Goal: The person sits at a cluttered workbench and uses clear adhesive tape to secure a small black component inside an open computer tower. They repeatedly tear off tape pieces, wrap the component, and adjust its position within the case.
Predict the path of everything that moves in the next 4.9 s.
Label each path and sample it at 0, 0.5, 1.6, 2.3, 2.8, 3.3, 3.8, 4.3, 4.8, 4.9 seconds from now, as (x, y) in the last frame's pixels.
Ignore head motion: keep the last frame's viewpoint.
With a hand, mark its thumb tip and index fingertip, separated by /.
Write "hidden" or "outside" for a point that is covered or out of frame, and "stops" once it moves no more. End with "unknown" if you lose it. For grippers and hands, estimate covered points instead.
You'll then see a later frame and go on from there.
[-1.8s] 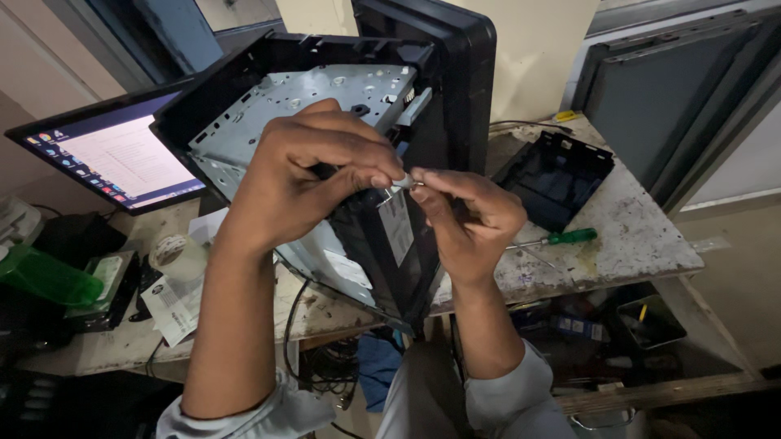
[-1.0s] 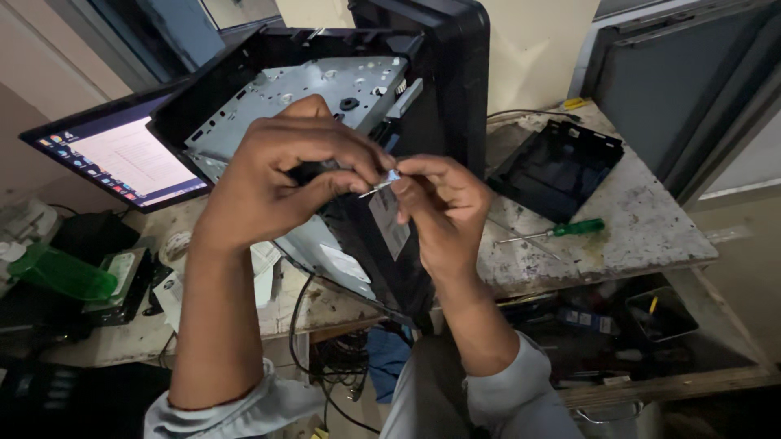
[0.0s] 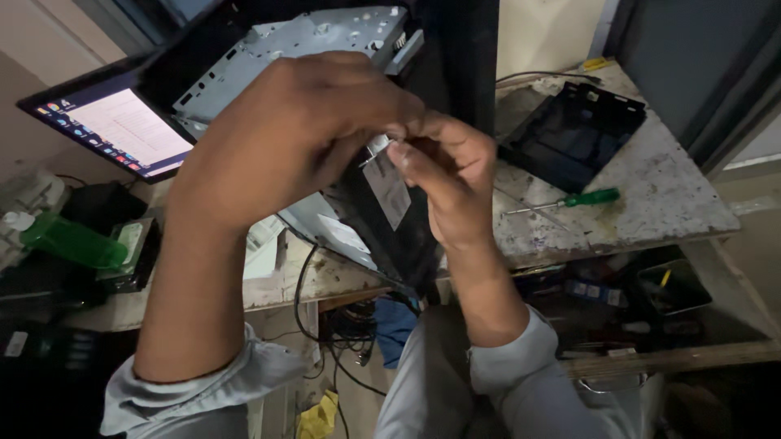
small metal and black solenoid component: (377, 148) (382, 157) (365, 147) (365, 150) (362, 145) (358, 142) (367, 142) (382, 132) (387, 122) (392, 123)
left hand: (367, 133)/(402, 118) (371, 148)/(384, 132) (343, 128)/(359, 111) (346, 126)/(361, 114) (334, 115)/(354, 111) (325, 113)/(344, 105) (324, 124)/(344, 108) (338, 131)/(345, 114) (341, 129)/(345, 111) (344, 133)/(348, 113)
right hand: (400, 148)/(399, 129) (394, 152)/(392, 134) (402, 137)/(395, 120) (404, 135)/(388, 128) (406, 135)/(392, 123) (379, 152)/(377, 118) (380, 143)/(367, 126) (403, 135)/(394, 104) (397, 137)/(387, 111) (399, 135)/(391, 111)

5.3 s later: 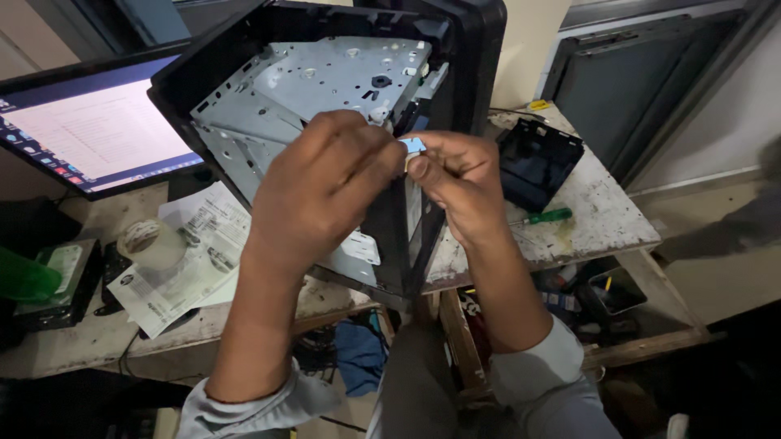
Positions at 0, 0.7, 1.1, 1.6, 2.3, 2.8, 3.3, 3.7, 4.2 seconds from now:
small metal and black solenoid component: (412, 148) (407, 145) (405, 158) (397, 147) (392, 150) (395, 157) (399, 165) (371, 171) hidden
left hand: (382, 164)/(393, 145) (419, 204)/(396, 135) (423, 209)/(398, 136) (414, 206)/(387, 122) (391, 182)/(357, 121) unknown
right hand: (415, 162)/(403, 139) (412, 162)/(404, 135) (409, 163)/(403, 134) (417, 174)/(417, 121) (481, 297)/(504, 256) (481, 303)/(495, 271) (481, 308)/(488, 279) (487, 274)/(492, 246) (475, 260)/(478, 251)

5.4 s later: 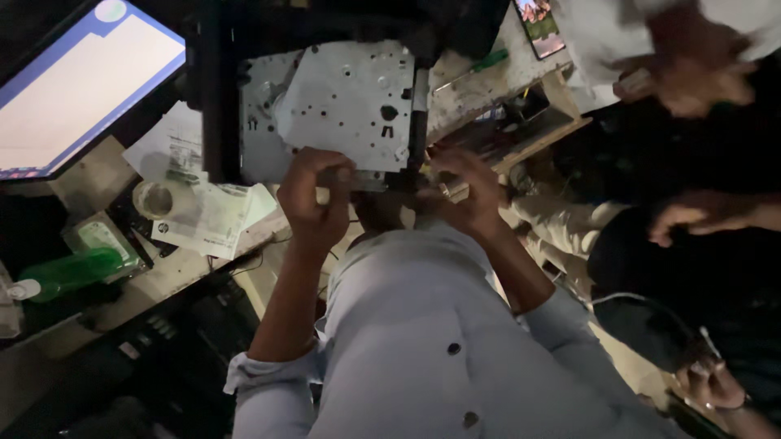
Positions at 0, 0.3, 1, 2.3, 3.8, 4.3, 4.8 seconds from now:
small metal and black solenoid component: hidden hidden (428, 161) (410, 184) (416, 183) (411, 185) (405, 178)
left hand: (341, 161)/(343, 159) (363, 171)/(358, 168) (419, 194)/(422, 162) (405, 195)/(397, 188) (410, 189)/(401, 184) (404, 193)/(399, 186) (407, 192)/(394, 183)
right hand: (419, 190)/(436, 159) (440, 173)/(445, 153) (444, 172)/(439, 149) (427, 183)/(419, 179) (429, 193)/(428, 173) (410, 190)/(416, 177) (417, 178)/(419, 170)

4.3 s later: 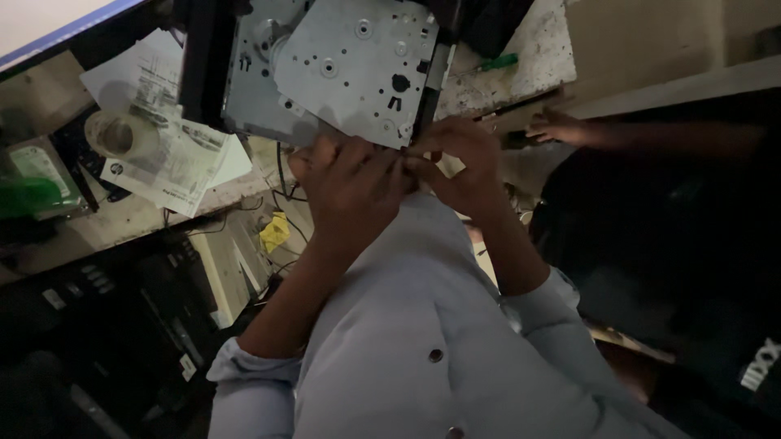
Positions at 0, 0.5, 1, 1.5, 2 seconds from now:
left hand: (398, 164)/(393, 155) (401, 163)/(388, 152) (396, 162)/(387, 150) (397, 155)/(378, 149) (412, 158)/(395, 150)
right hand: (404, 161)/(413, 148) (413, 149)/(417, 141) (407, 137)/(416, 125) (411, 135)/(415, 124) (466, 193)/(466, 189)

